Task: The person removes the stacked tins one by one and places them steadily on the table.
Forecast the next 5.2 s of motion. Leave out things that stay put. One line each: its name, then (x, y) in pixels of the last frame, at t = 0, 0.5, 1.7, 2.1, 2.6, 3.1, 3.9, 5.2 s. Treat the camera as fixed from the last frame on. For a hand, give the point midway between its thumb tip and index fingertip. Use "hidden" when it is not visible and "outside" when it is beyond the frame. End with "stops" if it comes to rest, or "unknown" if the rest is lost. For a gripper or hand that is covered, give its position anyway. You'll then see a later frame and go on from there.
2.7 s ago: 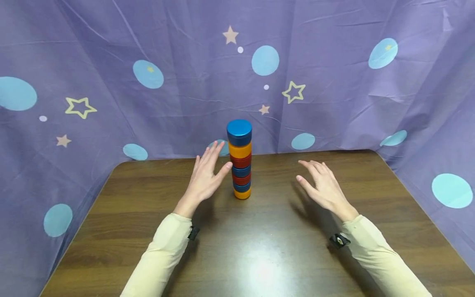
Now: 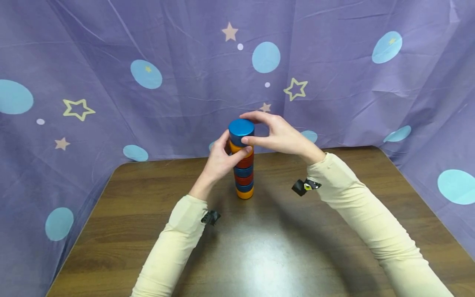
blue round tin: (241, 132) (251, 127) (278, 150) (279, 163) (278, 173) (278, 176) stops
right hand: (236, 130) (245, 124) (272, 147) (273, 161) (273, 172) (272, 175) (272, 174) (274, 161)

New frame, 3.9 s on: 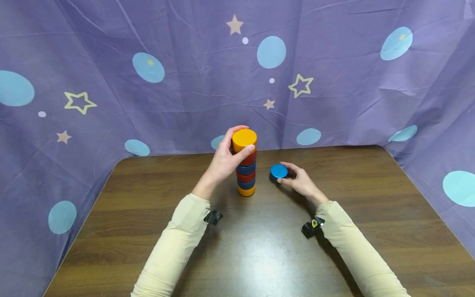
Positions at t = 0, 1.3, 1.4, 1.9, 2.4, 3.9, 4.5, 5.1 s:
yellow round tin: (244, 140) (244, 140) (244, 140) (244, 140) (244, 140) (245, 141) (254, 140) (264, 140)
left hand: (245, 137) (244, 137) (243, 137) (244, 141) (243, 149) stops
right hand: (274, 171) (277, 159) (276, 158) (271, 157) (265, 160) (241, 139) (249, 139) (258, 139)

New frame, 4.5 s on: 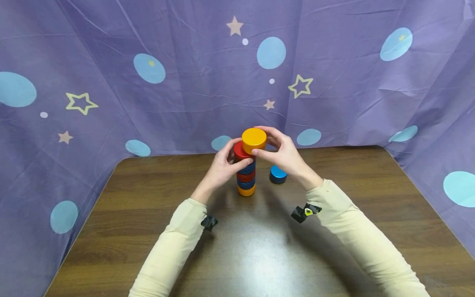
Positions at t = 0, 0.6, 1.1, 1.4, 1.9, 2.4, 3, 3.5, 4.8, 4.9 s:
yellow round tin: (254, 140) (264, 140) (271, 143) (275, 146) (279, 155) (283, 161) (295, 166) (299, 169) stops
right hand: (249, 139) (258, 139) (267, 142) (270, 145) (274, 154) (278, 160) (289, 165) (294, 169) (294, 172) (294, 172)

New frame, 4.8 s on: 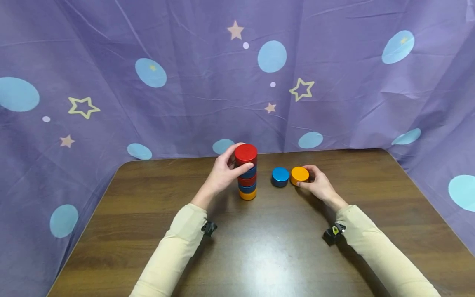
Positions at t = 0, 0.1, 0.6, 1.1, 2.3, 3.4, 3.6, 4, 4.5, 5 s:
right hand: (295, 176) (295, 176) (295, 176) (300, 171) (282, 170) (252, 160) (249, 159) (246, 157) (243, 155) (250, 154)

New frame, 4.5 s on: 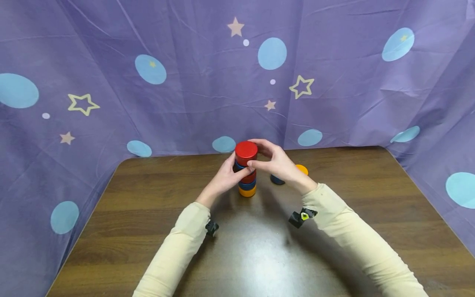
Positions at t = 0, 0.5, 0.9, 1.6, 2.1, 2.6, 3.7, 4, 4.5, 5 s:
red round tin: (246, 153) (253, 153) (260, 153) (274, 154) (287, 160) (295, 167) (319, 172) (321, 173) (319, 174) (317, 174)
right hand: (243, 152) (249, 152) (258, 153) (271, 154) (284, 160) (292, 166) (315, 172) stops

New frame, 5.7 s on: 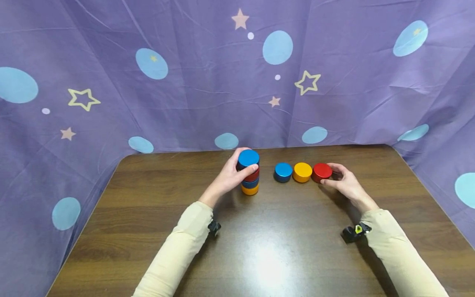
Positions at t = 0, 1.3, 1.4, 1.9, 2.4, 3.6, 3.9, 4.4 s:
left hand: (249, 159) (249, 162) (249, 163) (248, 170) (248, 168) stops
right hand: (320, 173) (310, 164) (307, 164) (296, 168) (282, 172) (253, 163) (248, 161) (246, 159)

